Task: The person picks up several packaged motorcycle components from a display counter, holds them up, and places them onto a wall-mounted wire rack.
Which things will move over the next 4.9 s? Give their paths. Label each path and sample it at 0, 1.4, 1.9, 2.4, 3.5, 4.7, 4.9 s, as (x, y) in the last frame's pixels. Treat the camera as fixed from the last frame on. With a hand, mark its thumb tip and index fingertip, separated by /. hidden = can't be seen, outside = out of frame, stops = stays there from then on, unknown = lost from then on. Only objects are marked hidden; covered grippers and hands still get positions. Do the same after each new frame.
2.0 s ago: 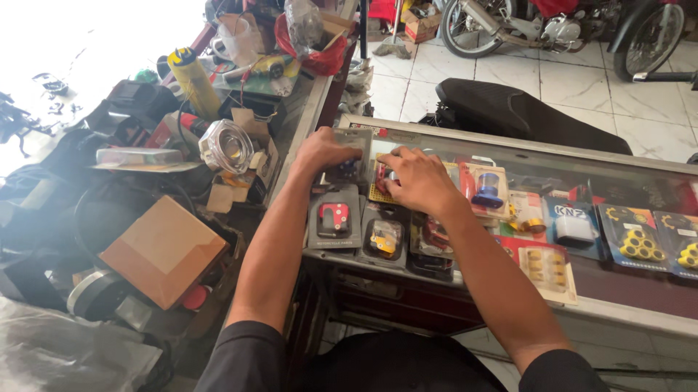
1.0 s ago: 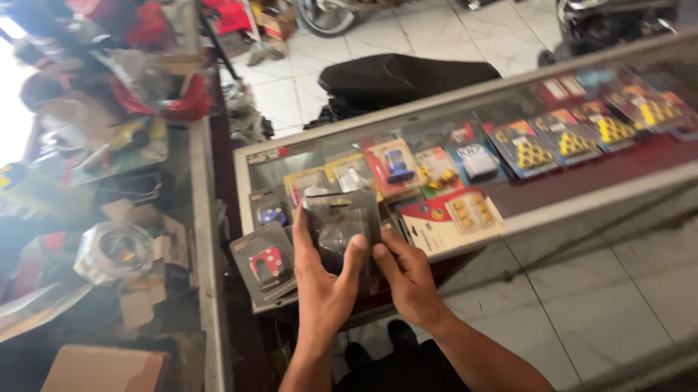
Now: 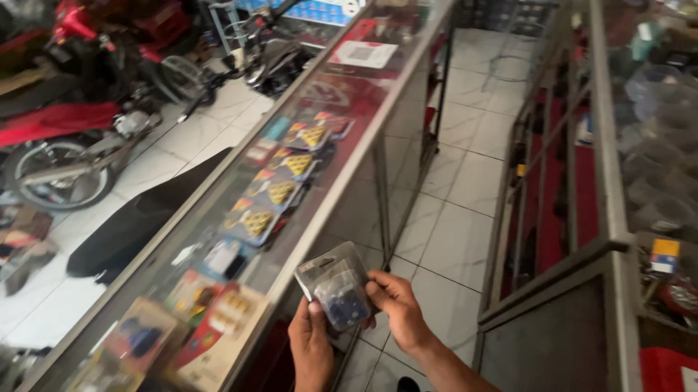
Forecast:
grey blister pack with blue bracket: (337, 289) (520, 130) (531, 117) (580, 89) (610, 36) outside outside
left hand: (315, 300)/(327, 285) (503, 121)/(505, 133) (516, 107)/(517, 119) (564, 79)/(557, 93) (598, 27)/(602, 40) outside outside
right hand: (369, 281)/(362, 300) (540, 137)/(535, 144) (550, 126)/(545, 130) (598, 100)/(593, 104) (628, 40)/(619, 46) outside outside

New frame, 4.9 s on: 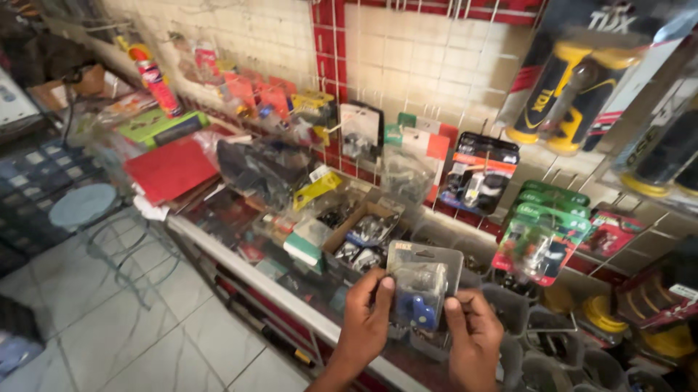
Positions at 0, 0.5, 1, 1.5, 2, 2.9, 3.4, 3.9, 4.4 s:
grey blister pack with blue bracket: (420, 289) (406, 166) (419, 8) outside outside outside outside outside outside
left hand: (390, 280)/(391, 292) (379, 155)/(380, 173) (396, 6)/(397, 33) outside outside outside outside outside outside
right hand: (451, 301)/(448, 298) (438, 190)/(437, 197) (465, 30)/(462, 44) outside/(459, 3) (468, 2)/(463, 20) (483, 8)/(479, 19) (486, 14)/(496, 9) (448, 29)/outside (445, 24)/outside

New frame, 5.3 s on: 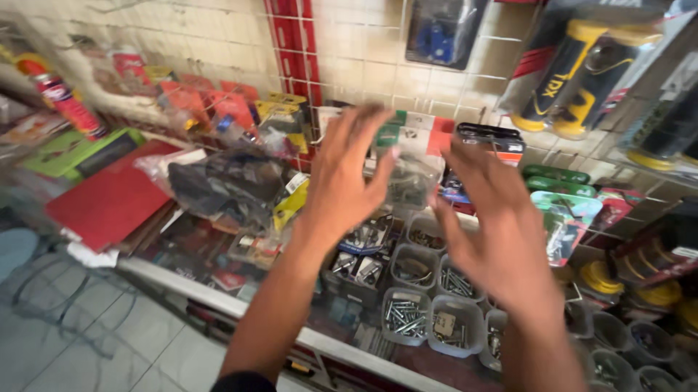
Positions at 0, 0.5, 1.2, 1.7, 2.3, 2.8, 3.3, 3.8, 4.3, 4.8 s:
left hand: (393, 152)/(392, 109) (313, 357)/(300, 328) outside outside unknown
right hand: (436, 200)/(450, 151) outside/(331, 355) outside outside unknown

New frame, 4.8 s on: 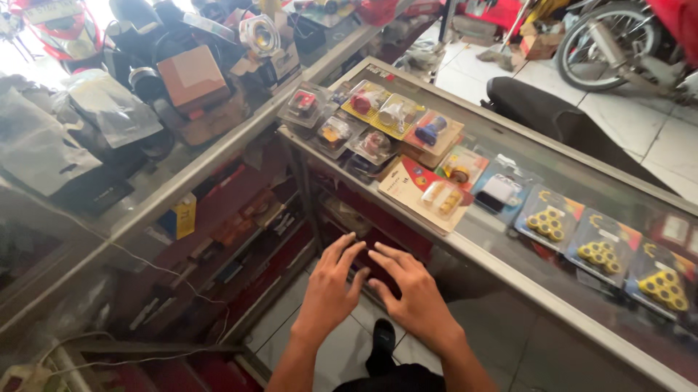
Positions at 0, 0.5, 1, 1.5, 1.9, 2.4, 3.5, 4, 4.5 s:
black blister pack with dark blue part: hidden (321, 80) (321, 80) (321, 80) (321, 80) (346, 96) (347, 77) (348, 48) (343, 20)
left hand: (364, 271)/(360, 243) (346, 188)/(343, 166) (328, 122)/(328, 99) (309, 56)/(310, 38) (327, 47)/(324, 37) (349, 88)/(348, 82) (351, 67)/(349, 49) (351, 44)/(343, 19) (332, 18)/(330, 2)
right hand: (373, 286)/(371, 254) (347, 197)/(344, 169) (336, 153)/(335, 128) (321, 111)/(326, 85) (311, 72)/(318, 49) (345, 74)/(349, 62) (334, 77)/(349, 69) (336, 61)/(356, 45) (333, 24)/(354, 15)

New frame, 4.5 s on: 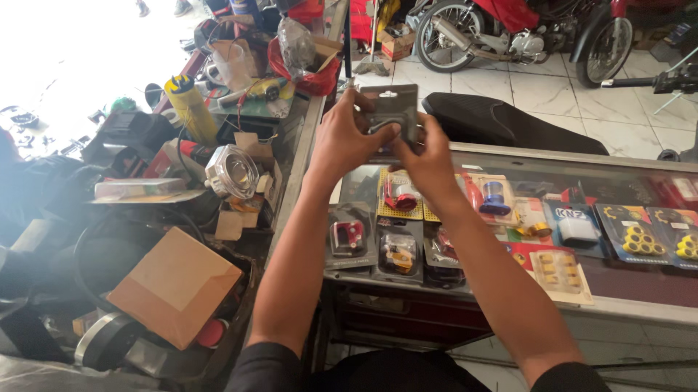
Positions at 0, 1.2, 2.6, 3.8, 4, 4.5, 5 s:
black blister pack with dark blue part: (388, 122) (556, 326) outside outside outside outside outside
left hand: (395, 132)/(363, 107) (577, 368)/(564, 326) outside outside outside outside unknown
right hand: (391, 137)/(403, 111) (579, 365)/(592, 327) outside outside outside unknown

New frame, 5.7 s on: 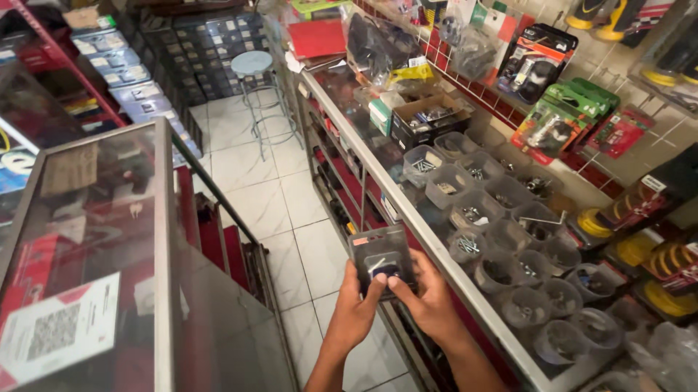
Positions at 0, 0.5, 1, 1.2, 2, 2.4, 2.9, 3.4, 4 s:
black blister pack with dark blue part: (382, 262) (357, 210) (386, 127) (403, 104) outside outside outside outside outside
left hand: (381, 275)/(375, 255) (355, 217)/(352, 208) (381, 130)/(381, 123) (397, 102)/(397, 92) outside outside outside outside outside
right hand: (391, 279)/(395, 250) (363, 222)/(369, 200) (391, 140)/(400, 125) (405, 117)/(417, 105) (461, 8)/outside outside outside outside outside

